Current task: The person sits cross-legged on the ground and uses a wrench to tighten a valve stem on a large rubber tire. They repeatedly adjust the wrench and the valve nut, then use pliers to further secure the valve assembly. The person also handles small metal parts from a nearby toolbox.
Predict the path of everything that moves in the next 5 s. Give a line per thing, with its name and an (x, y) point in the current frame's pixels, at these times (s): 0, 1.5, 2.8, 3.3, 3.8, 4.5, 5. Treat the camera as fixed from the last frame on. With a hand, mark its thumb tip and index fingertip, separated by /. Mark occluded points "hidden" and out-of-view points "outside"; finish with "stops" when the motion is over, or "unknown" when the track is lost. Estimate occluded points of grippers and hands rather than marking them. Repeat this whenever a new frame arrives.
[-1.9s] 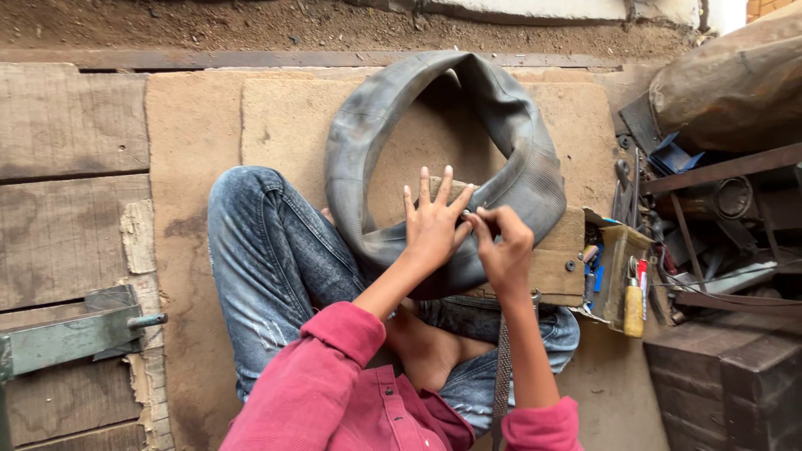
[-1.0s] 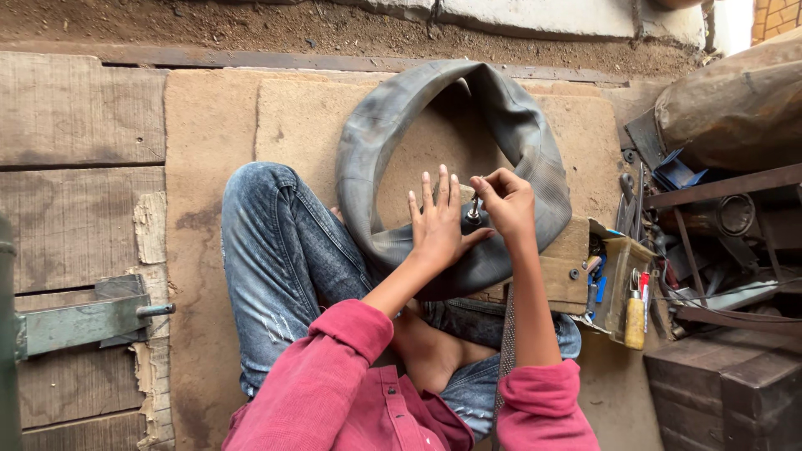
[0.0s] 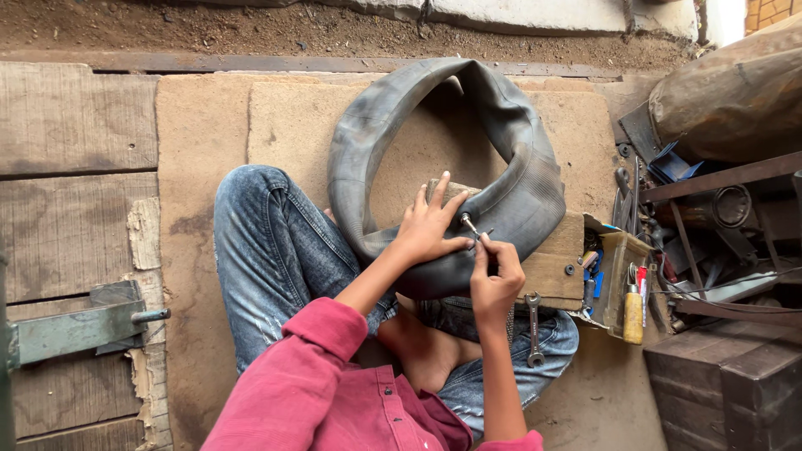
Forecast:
small cross-shaped valve tool: (482, 237) hidden hidden (480, 201) (477, 202) (471, 201) (469, 199)
left hand: (468, 246)/(465, 192) (454, 226)/(455, 204) (460, 221)/(453, 205) (462, 222)/(455, 202) (472, 228)/(470, 208) (470, 216)/(466, 210) (462, 210)/(462, 202)
right hand: (481, 242)/(484, 239) (462, 207)/(470, 208) (467, 197)/(469, 197) (480, 203)/(486, 207) (481, 203)/(490, 210) (479, 197)/(499, 215) (547, 331)/(551, 332)

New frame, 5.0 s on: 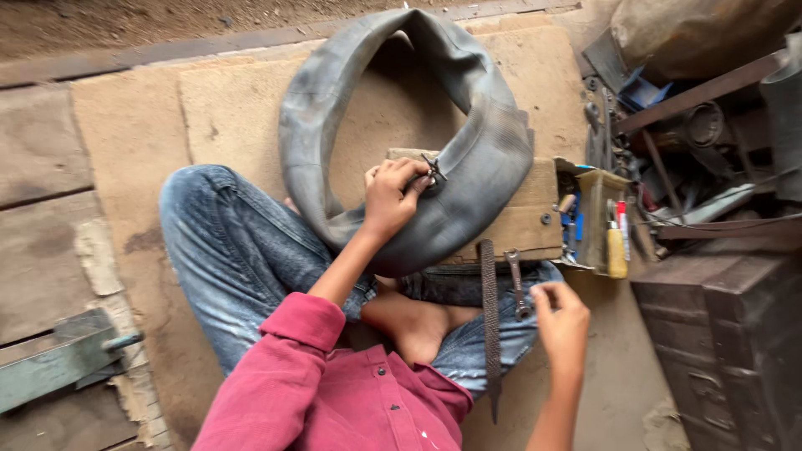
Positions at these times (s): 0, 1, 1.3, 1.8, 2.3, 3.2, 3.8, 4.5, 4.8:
gray rubber inner tube: (482, 150) (484, 140) (484, 132) (484, 126) (492, 115) (487, 138) stops
small steel wrench: (516, 284) (465, 181) (464, 174) (460, 166) (458, 158) (459, 180) (460, 186) (458, 192) (461, 193)
left hand: (427, 181)/(426, 172) (424, 185)/(427, 171) (425, 184)/(429, 171) (426, 185)/(432, 171) (427, 184)/(431, 171) (428, 184)/(425, 180) (437, 189)/(436, 177) (436, 188)/(440, 181) (433, 187)/(434, 178)
right hand: (531, 289)/(536, 290) (460, 186)/(450, 172) (457, 178)/(450, 173) (453, 174)/(451, 176) (446, 170)/(446, 165) (444, 186)/(457, 178) (444, 187)/(457, 178) (443, 189)/(454, 179) (437, 193)/(456, 183)

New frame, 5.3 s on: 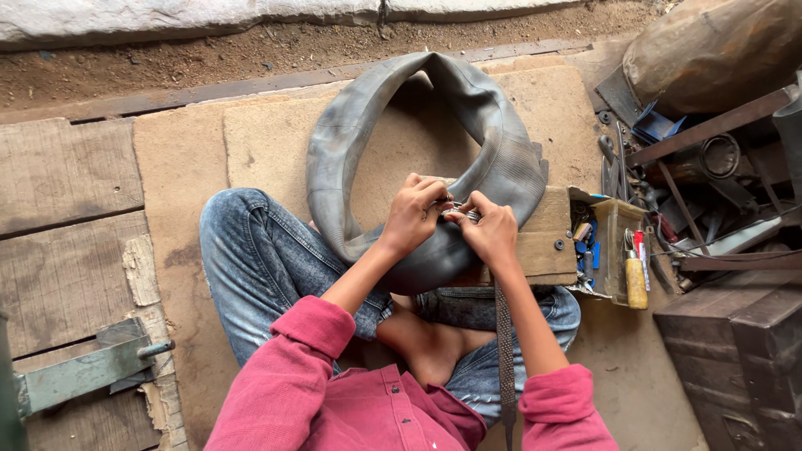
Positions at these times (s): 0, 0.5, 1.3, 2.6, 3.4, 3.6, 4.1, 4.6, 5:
gray rubber inner tube: (501, 172) (503, 175) (503, 173) (511, 140) (502, 152) (504, 158) (500, 162) stops
small steel wrench: (470, 217) (467, 220) (459, 226) (466, 183) (463, 197) (465, 202) (465, 211) (459, 219) (466, 211)
right hand: (446, 215)/(466, 211) (445, 214)/(465, 215) (446, 212)/(458, 222) (455, 207)/(463, 188) (452, 206)/(453, 189) (453, 207)/(465, 198) (446, 206)/(463, 205) (445, 210)/(458, 215) (449, 210)/(468, 208)

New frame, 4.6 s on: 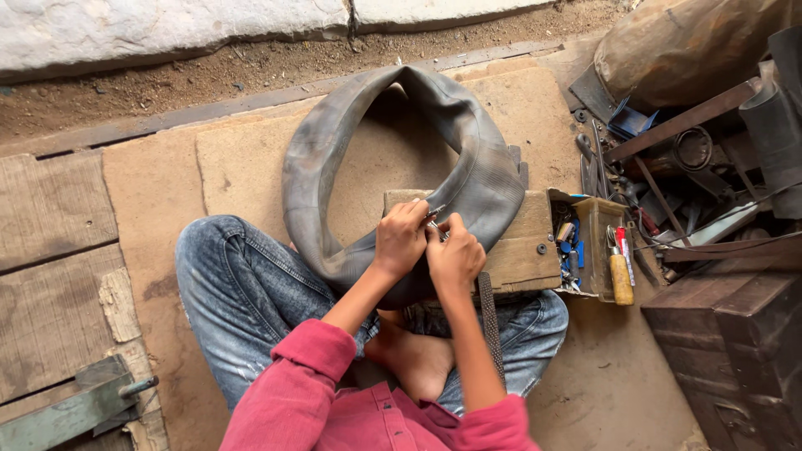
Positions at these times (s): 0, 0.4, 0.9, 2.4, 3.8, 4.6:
small steel wrench: (444, 234) (451, 226) stops
left hand: (430, 217)/(422, 216) (428, 217)/(423, 212) (432, 217)/(430, 205) (432, 197)/(424, 195) (426, 205)/(436, 198) (441, 198)/(431, 195)

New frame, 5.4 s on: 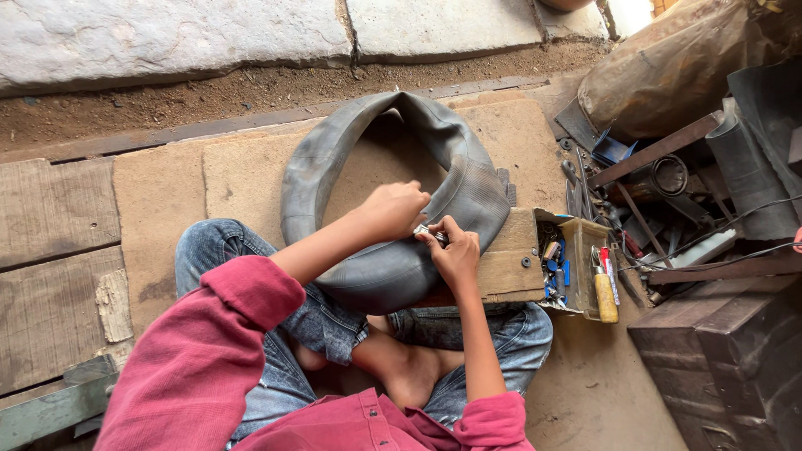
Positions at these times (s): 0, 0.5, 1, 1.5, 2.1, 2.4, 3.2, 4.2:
small steel wrench: (439, 236) (438, 236) (432, 233) (428, 232) (424, 231) (423, 231) (426, 237) (443, 241)
left hand: (423, 218)/(420, 207) (430, 208)/(419, 201) (491, 247)/(498, 226) (506, 267)/(504, 246) (566, 266)/(570, 254) (520, 238)/(522, 231) (409, 221)/(407, 215) (414, 231)/(417, 225)
right hand: (418, 234)/(436, 234) (417, 236)/(436, 233) (420, 234)/(433, 227) (411, 231)/(429, 230) (409, 231)/(427, 231) (411, 231)/(430, 228) (413, 230)/(429, 239) (440, 244)/(440, 250)

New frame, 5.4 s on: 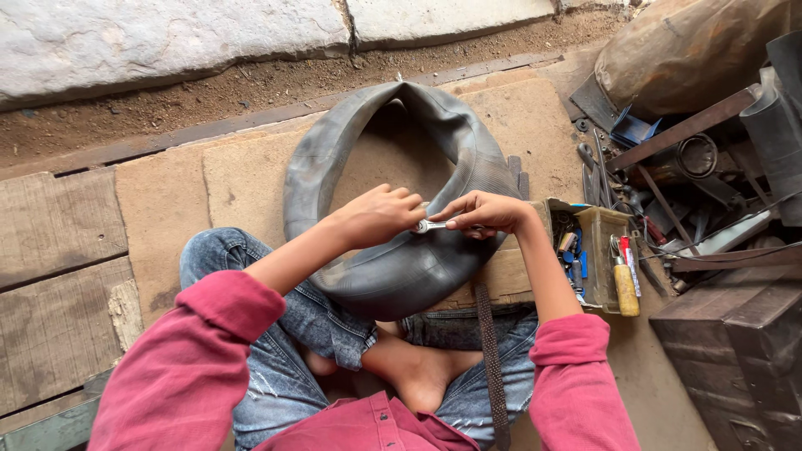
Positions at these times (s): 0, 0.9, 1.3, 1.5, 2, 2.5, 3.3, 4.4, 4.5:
small steel wrench: (447, 225) (445, 231) (443, 240) (439, 242) (430, 248) (419, 253) (372, 268) (447, 235) (454, 232)
left hand: (410, 228)/(416, 220) (407, 223)/(419, 218) (409, 223)/(418, 218) (409, 223)/(418, 217) (413, 223)/(418, 218) (415, 222)/(419, 219) (408, 223)/(415, 221) (413, 219)/(405, 211) (406, 226)/(403, 208)
right hand: (448, 227)/(432, 221) (443, 232)/(435, 224) (442, 236)/(434, 228) (440, 238)/(432, 230) (433, 245)/(426, 237) (427, 252)/(415, 256) (395, 247)/(384, 241) (460, 239)/(452, 242) (467, 235)/(460, 240)

